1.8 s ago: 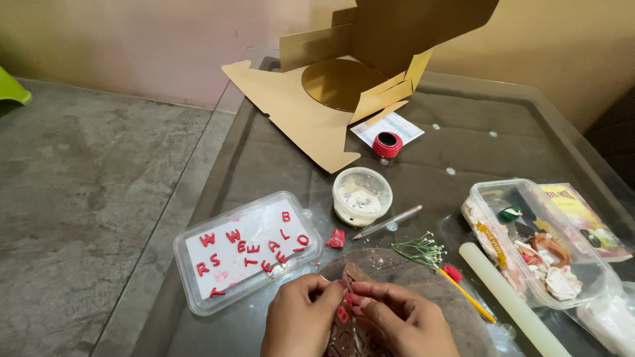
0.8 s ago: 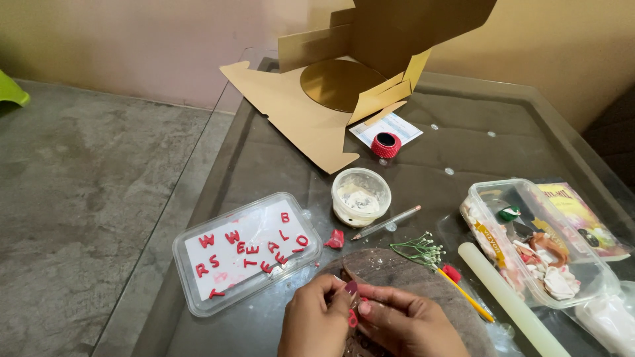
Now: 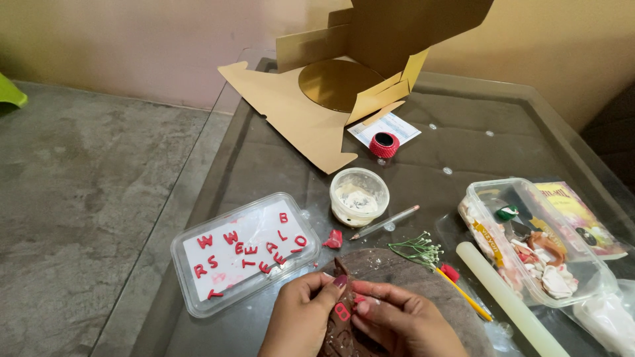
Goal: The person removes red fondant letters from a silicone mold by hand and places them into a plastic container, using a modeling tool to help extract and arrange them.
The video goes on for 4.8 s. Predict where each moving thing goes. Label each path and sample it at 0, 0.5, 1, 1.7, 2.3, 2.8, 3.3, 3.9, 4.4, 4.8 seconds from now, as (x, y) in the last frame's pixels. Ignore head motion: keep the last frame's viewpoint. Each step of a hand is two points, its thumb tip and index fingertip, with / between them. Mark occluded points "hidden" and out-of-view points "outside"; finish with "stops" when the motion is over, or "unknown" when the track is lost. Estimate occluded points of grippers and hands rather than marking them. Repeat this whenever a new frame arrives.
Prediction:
brown silicone alphabet mold: (342, 329) (364, 317) (362, 316) (353, 309) (354, 316) (352, 321) (351, 312) stops
red fondant letter B: (359, 298) (412, 291) (429, 285) (429, 285) (429, 285) (429, 285) (429, 285) (429, 285) (428, 283) hidden
red fondant letter B: (341, 311) (331, 309) (330, 306) (352, 307) (357, 302) (365, 294) (359, 287) (400, 276) hidden hidden
left hand: (341, 282)/(346, 296) (319, 279)/(311, 286) (318, 322)/(303, 304) (330, 310)/(338, 299) (334, 309)/(341, 293) (339, 313)/(342, 291) (322, 271)/(320, 265) (324, 268)/(336, 270) (311, 271)/(306, 267) (313, 286)/(291, 276)
right hand: (366, 303)/(355, 287) (425, 289)/(409, 276) (451, 291)/(438, 266) (354, 320)/(349, 289) (353, 315)/(353, 288) (382, 297)/(361, 284) (369, 302)/(356, 272) (401, 278)/(398, 266) (427, 289)/(431, 278) (473, 267)/(462, 258)

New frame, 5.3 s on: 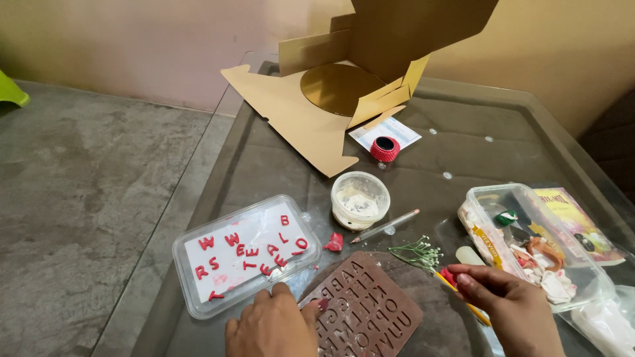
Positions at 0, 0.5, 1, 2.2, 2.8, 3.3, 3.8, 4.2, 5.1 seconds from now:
brown silicone alphabet mold: (357, 315) (376, 311) (355, 310) (355, 310) (355, 310) (355, 310) (356, 321) (359, 328) (374, 328)
red fondant letter B: hidden hidden hidden hidden hidden (403, 294) (394, 292) (371, 290) (373, 296)
lump of red fondant: (334, 242) (334, 242) (334, 242) (384, 313) (362, 307) (300, 279) (294, 290) stops
left hand: (315, 311)/(281, 302) (325, 289)/(327, 263) (315, 273)/(317, 255) (384, 300)/(386, 309) (376, 300)/(372, 310) (305, 283)/(299, 257) (361, 326)/(351, 278) (369, 329)/(363, 280) (368, 295)/(368, 283)
right hand: (465, 277)/(458, 272) (446, 273)/(435, 267) (380, 272)/(376, 267) (391, 319)/(391, 298) (383, 316)/(388, 298) (413, 284)/(399, 286) (408, 290)/(390, 276) (382, 302)/(377, 288) (468, 279)/(464, 270)

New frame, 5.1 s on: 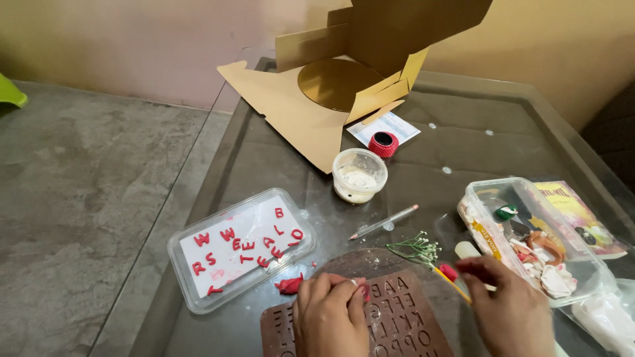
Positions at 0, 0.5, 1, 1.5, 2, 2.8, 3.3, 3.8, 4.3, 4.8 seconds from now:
yellow modeling tool with white tip: (456, 289) (460, 290) (399, 298) (398, 295) (397, 295) (399, 293) (397, 288) (398, 288) (402, 299) (402, 275)
left hand: (361, 292)/(361, 280) (363, 291)/(358, 280) (361, 322)/(361, 278) (359, 324)/(363, 279) (358, 324)/(369, 283) (356, 326)/(351, 264) (356, 326)/(352, 263) (357, 326)/(352, 265) (354, 325)/(354, 269) (356, 326)/(337, 282)
right hand: (462, 275)/(458, 266) (466, 297)/(466, 283) (414, 295)/(413, 287) (408, 291)/(414, 283) (403, 294)/(407, 283) (408, 290)/(408, 281) (403, 288)/(406, 278) (404, 288)/(406, 278) (407, 296)/(413, 288) (394, 285)/(395, 269)

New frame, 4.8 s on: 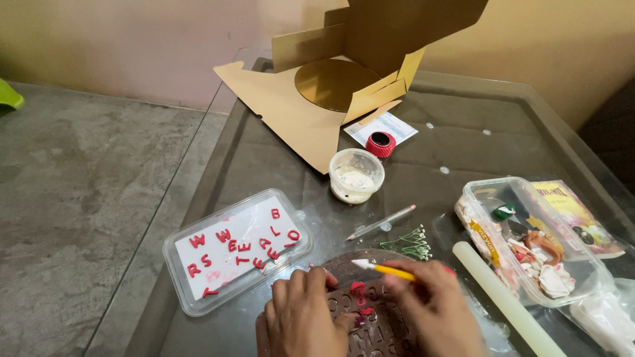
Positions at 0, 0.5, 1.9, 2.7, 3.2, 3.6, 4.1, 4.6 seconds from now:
brown silicone alphabet mold: (357, 325) (356, 329) (363, 321) (365, 324) (363, 324) (364, 323) (334, 336) (334, 336)
yellow modeling tool with white tip: (397, 273) (388, 279) (431, 282) (437, 283) stops
red fondant letter B: (357, 291) (357, 291) (357, 291) (376, 300) (379, 305) (380, 303) (393, 295) (337, 328)
left hand: (350, 324)/(332, 281) (348, 324)/(334, 289) (341, 304)/(339, 295) (353, 310)/(363, 291) (351, 311)/(362, 292) (348, 310)/(360, 291) (333, 280)/(328, 263) (331, 277)/(363, 282)
right hand: (388, 283)/(390, 267) (371, 287)/(381, 277) (419, 292)/(423, 262) (372, 312)/(374, 294) (396, 294)/(379, 291) (388, 301)/(376, 290) (403, 298)/(388, 275) (382, 309)/(371, 275)

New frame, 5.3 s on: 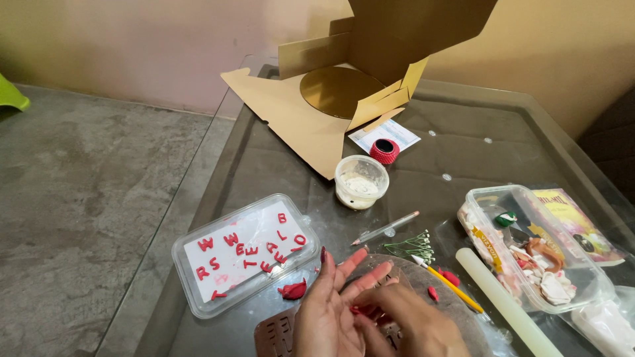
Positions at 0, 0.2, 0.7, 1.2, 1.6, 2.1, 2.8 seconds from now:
red fondant letter B: (355, 309) (371, 312) (379, 296) (383, 303) (382, 303) (385, 299) (383, 296)
left hand: (321, 255)/(364, 255) (333, 260)/(378, 274) (356, 283)/(379, 280) (358, 277)/(377, 276) (344, 272)/(370, 267) (370, 289)/(368, 264) (358, 283)/(362, 262)
right hand: (365, 324)/(363, 296) (380, 313)/(376, 295) (392, 307)/(395, 283) (387, 311)/(387, 294) (391, 315)/(397, 290) (397, 309)/(396, 303) (392, 308)/(396, 295)

